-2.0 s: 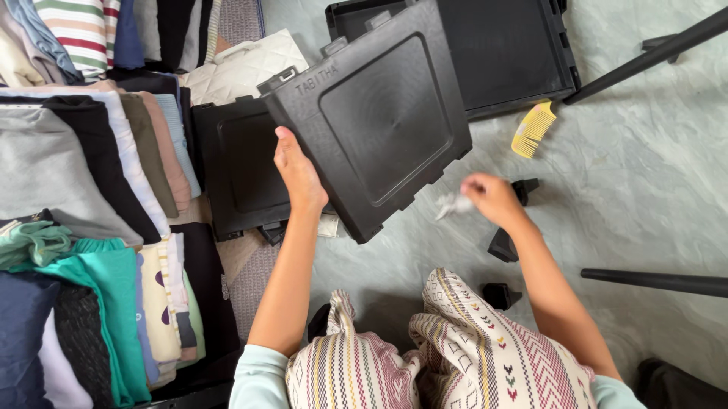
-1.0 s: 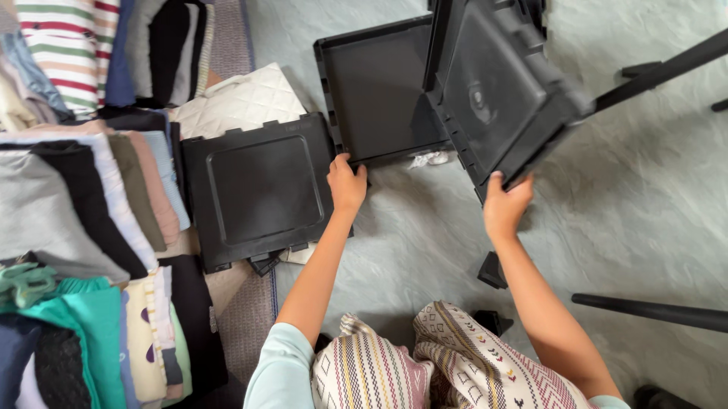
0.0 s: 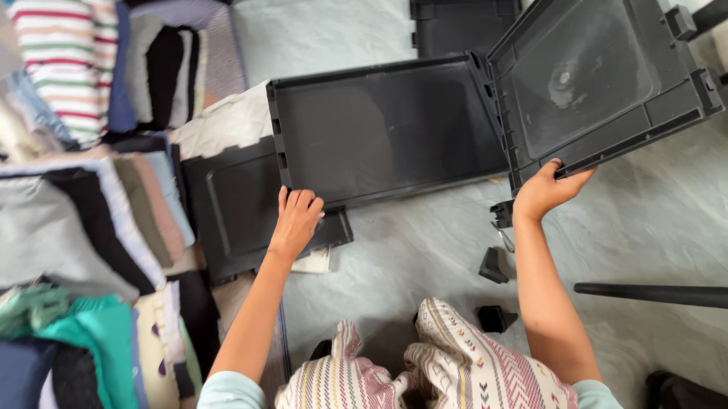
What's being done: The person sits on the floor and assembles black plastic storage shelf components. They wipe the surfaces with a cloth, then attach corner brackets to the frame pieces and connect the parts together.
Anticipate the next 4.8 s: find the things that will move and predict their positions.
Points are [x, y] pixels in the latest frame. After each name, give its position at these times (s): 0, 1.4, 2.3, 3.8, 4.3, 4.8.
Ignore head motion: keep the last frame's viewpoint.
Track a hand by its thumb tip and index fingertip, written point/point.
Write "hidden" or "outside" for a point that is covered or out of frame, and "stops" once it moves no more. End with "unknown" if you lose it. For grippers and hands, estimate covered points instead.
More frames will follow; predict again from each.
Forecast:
black square panel marked TABITHA: [591, 85] [553, 70] [525, 73] [454, 76] [410, 87] [372, 76]
long black rectangular tray panel: [387, 131] [362, 145] [343, 147] [318, 151] [268, 147] [268, 147]
left hand: [321, 215]/[320, 205] [392, 210]/[390, 189] [439, 192]/[440, 187] [422, 199]/[421, 175] [405, 169]/[401, 164] [370, 171]/[368, 168]
right hand: [557, 162]/[599, 152] [525, 159]/[544, 155] [487, 164]/[498, 158] [430, 175]/[454, 139] [438, 189]/[434, 155] [472, 121]/[476, 97]

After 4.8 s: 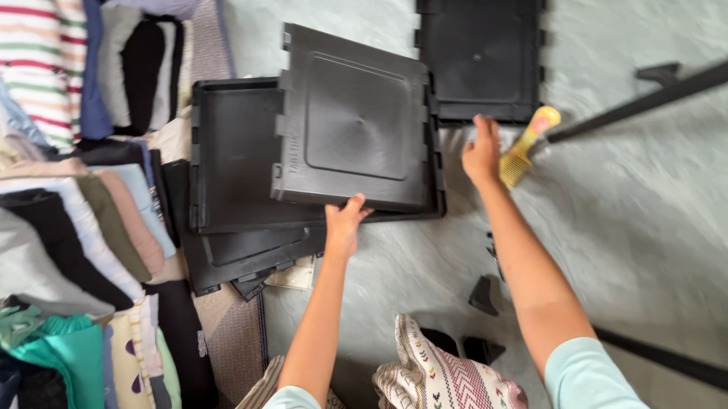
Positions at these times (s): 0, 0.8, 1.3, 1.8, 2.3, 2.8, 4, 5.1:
black square panel marked TABITHA: [355, 119] [324, 102] [369, 128] [393, 272] [393, 272] [393, 272] [409, 144] [509, 124]
black square plastic panel: [478, 57] [490, 39] [505, 19] [404, 94] [341, 179] [221, 202] [215, 183] [357, 78]
long black rectangular tray panel: [245, 157] [245, 157] [245, 157] [245, 157] [245, 157] [245, 157] [245, 157] [412, 116]
left hand: [360, 195]/[358, 192] [333, 187]/[320, 179] [371, 194]/[369, 194] [343, 163]/[372, 158] [313, 183]/[308, 158] [189, 228]/[179, 198] [330, 224]/[322, 198] [409, 180]/[421, 168]
right hand: [472, 140]/[477, 116] [494, 116]/[501, 104] [508, 95]/[507, 62] [431, 150]/[404, 146] [377, 218]/[370, 194] [366, 205]/[353, 175] [431, 192]/[434, 158] [475, 195]/[491, 168]

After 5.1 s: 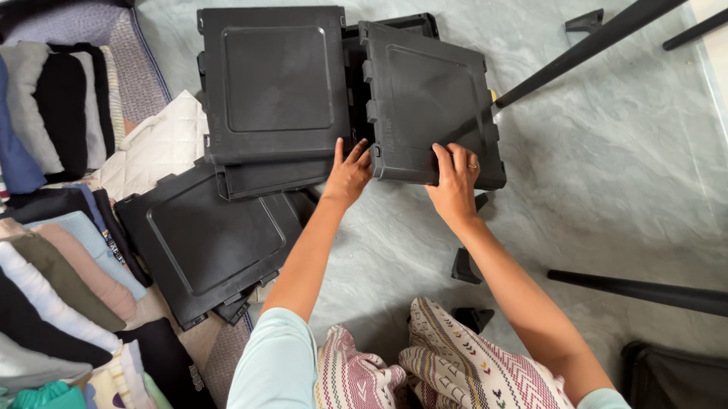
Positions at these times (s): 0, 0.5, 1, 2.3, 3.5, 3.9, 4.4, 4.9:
black square panel marked TABITHA: [432, 105] [503, 80] [514, 52] [494, 46] [420, 41] [351, 53] [307, 81] [298, 86]
black square plastic panel: [275, 82] outside stops
long black rectangular tray panel: [355, 108] [331, 102] [336, 99] [338, 78] [340, 78] [314, 76] [405, 84] [412, 101]
left hand: [363, 171]/[372, 158] [336, 163]/[346, 151] [339, 165]/[350, 155] [334, 160]/[338, 138] [404, 100]/[395, 78] [342, 117]/[333, 106] [268, 127]/[264, 131] [244, 156]/[240, 151]
right hand: [426, 174]/[435, 146] [507, 133]/[531, 114] [509, 112]/[533, 92] [456, 136]/[463, 137] [434, 159]/[432, 146] [412, 145]/[423, 143] [431, 141]/[435, 137] [461, 131]/[458, 111]

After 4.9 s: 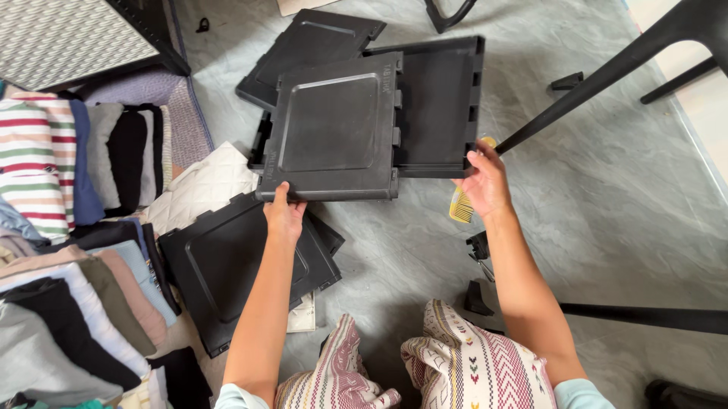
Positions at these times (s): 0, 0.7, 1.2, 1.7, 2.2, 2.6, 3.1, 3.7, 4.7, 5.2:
black square panel marked TABITHA: [332, 127] [251, 115] stops
long black rectangular tray panel: [421, 111] [442, 101] outside [412, 71] [486, 102] [498, 100] [536, 43] outside outside outside
black plastic corner bracket: [478, 244] [478, 244] [478, 244] [478, 244] [480, 235] [502, 207] [526, 117] [465, 88] [437, 73] [433, 89]
left hand: [284, 183]/[281, 181] [444, 185]/[425, 151] [396, 119]/[379, 100] [391, 147]/[376, 129] [413, 173]/[410, 165] [409, 177]/[405, 169] [401, 175]/[405, 142] [391, 113]/[384, 39] [404, 104]/[367, 38] [368, 95]/[367, 45]
right hand: [472, 156]/[468, 140] [511, 139]/[506, 110] [456, 106]/[452, 55] [498, 152]/[491, 136] [468, 235]/[483, 215] [494, 210]/[494, 196] [551, 107]/[538, 94] [451, 122]/[456, 49] [429, 112]/[448, 58] [400, 151]/[437, 59]

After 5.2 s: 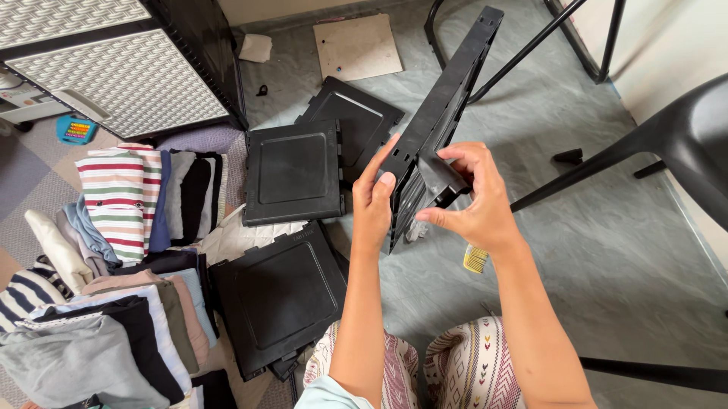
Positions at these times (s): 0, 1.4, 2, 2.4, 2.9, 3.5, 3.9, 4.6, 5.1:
long black rectangular tray panel: [438, 114] [450, 108] [447, 108] [448, 107] [446, 103] [446, 101] [455, 106] [453, 101] [437, 103]
black plastic corner bracket: [441, 180] [468, 173] [476, 160] [466, 160] [454, 166] [446, 171] [457, 171] [450, 171] [433, 174]
left hand: [395, 175]/[395, 139] [427, 181]/[414, 147] [428, 181]/[416, 146] [432, 181]/[418, 147] [425, 185]/[412, 144] [436, 189]/[409, 140] [436, 191]/[412, 146] [438, 189]/[412, 144] [422, 183]/[399, 141]
right hand: [417, 218]/[445, 156] [487, 158]/[459, 142] [495, 153]/[471, 145] [468, 166]/[482, 148] [446, 177]/[466, 148] [436, 180]/[454, 157] [449, 181]/[465, 158] [445, 184]/[454, 170] [427, 181]/[444, 150]

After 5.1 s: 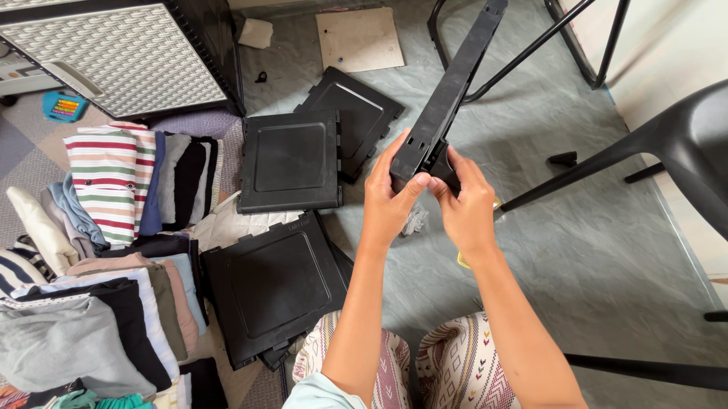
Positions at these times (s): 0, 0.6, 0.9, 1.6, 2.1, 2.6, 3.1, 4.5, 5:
long black rectangular tray panel: [449, 97] [452, 96] [452, 97] [444, 101] [443, 103] [459, 110] [456, 110] [443, 126] [480, 137]
black plastic corner bracket: [444, 167] [452, 165] [456, 168] [457, 160] [456, 159] [463, 157] [472, 154] [514, 137] [625, 128]
left hand: [430, 176]/[407, 133] [425, 172]/[416, 136] [412, 169]/[413, 136] [401, 163]/[410, 140] [423, 186]/[409, 138] [410, 190]/[408, 140] [423, 173]/[410, 137] [458, 188]/[449, 170] [529, 209]/[548, 174]
right hand: [432, 175]/[452, 145] [473, 151]/[453, 148] [448, 160]/[454, 158] [441, 158]/[451, 151] [443, 158]/[451, 150] [455, 154]/[456, 141] [466, 154]/[470, 138] [543, 149]/[492, 142] [612, 143]/[595, 154]

